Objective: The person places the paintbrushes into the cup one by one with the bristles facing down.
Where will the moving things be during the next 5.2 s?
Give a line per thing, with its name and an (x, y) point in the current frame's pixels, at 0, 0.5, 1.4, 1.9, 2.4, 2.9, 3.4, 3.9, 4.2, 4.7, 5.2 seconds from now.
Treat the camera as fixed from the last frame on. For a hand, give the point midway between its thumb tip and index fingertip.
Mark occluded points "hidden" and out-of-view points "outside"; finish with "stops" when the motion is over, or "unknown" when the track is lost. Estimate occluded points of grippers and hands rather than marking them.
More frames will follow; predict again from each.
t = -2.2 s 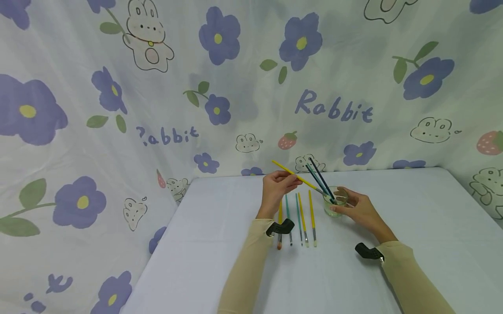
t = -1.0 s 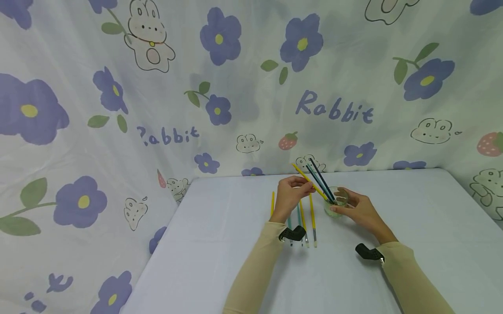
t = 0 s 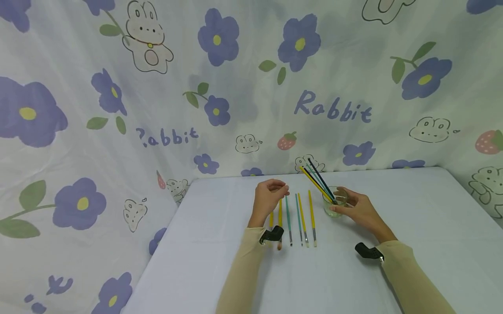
yellow paintbrush with wide pale bristles: (272, 219) (272, 219) (272, 219) (272, 219) (266, 216) (263, 215) (269, 204) (273, 195) (274, 192) (276, 189) (280, 186)
left hand: (280, 187) (265, 191) (260, 199) (263, 210) (261, 214) (255, 207) (257, 198) (260, 191) (260, 190) (262, 187) (267, 186)

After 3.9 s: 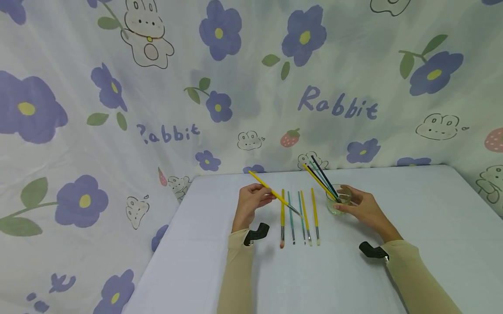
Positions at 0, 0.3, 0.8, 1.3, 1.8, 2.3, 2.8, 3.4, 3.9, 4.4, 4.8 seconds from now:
yellow paintbrush with wide pale bristles: (277, 195) (278, 192) (280, 189) (284, 186) (290, 181) (301, 178) (308, 178) (313, 181) (316, 182) (317, 183) (319, 184)
left hand: (262, 189) (263, 188) (264, 185) (270, 184) (277, 179) (287, 175) (296, 174) (304, 178) (307, 180) stops

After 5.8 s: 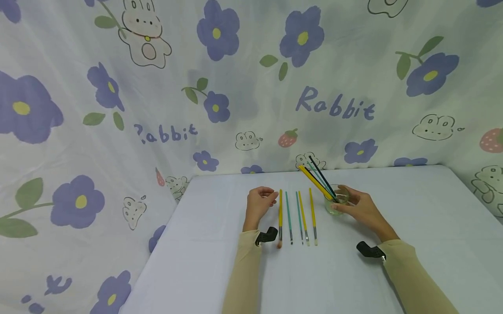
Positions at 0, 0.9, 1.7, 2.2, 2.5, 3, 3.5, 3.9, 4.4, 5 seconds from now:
yellow paintbrush with brown bristles: (281, 218) (281, 218) (279, 219) (281, 218) (283, 213) (287, 206) (291, 194) (295, 188) (301, 185) (308, 188)
left hand: (269, 194) (274, 206) (273, 213) (272, 206) (274, 202) (274, 195) (277, 189) (280, 184) (288, 183) (297, 187)

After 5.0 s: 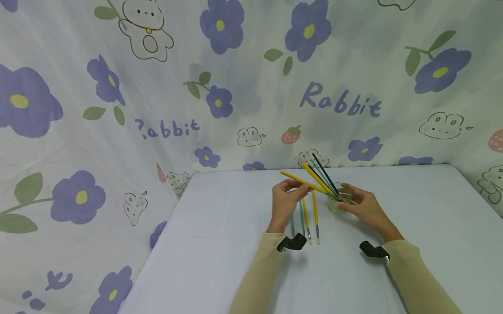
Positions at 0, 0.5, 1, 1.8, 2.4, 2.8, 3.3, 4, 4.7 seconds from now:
left hand: (300, 185) (304, 187) (306, 188) (296, 187) (277, 186) (277, 192) (282, 201) (283, 211) (279, 214)

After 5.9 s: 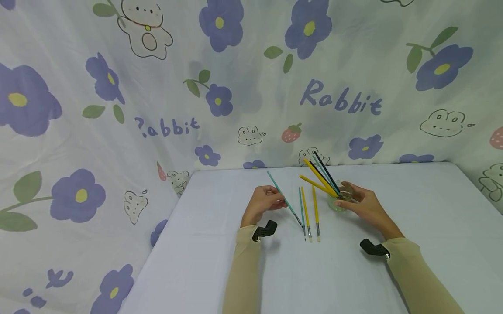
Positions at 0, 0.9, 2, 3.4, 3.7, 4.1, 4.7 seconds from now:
teal paintbrush with dark bristles: (286, 201) (295, 190) (312, 175) (322, 180) stops
left hand: (275, 198) (286, 190) (304, 173) (317, 182) (316, 182) (316, 184) (304, 183)

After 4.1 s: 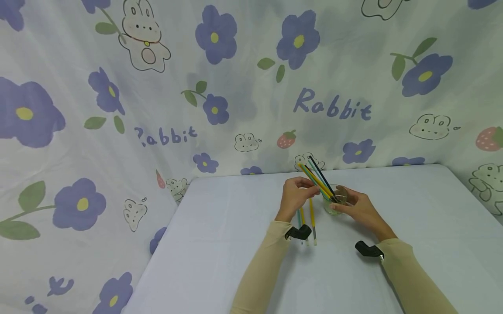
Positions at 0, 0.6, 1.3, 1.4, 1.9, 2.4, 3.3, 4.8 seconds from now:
thin teal paintbrush with pale bristles: (299, 218) (299, 218) (299, 218) (299, 218) (299, 218) (299, 218) (293, 219) (288, 216)
left hand: (310, 187) (298, 186) (289, 193) (288, 195) (287, 200) (289, 209) (286, 211) (276, 207)

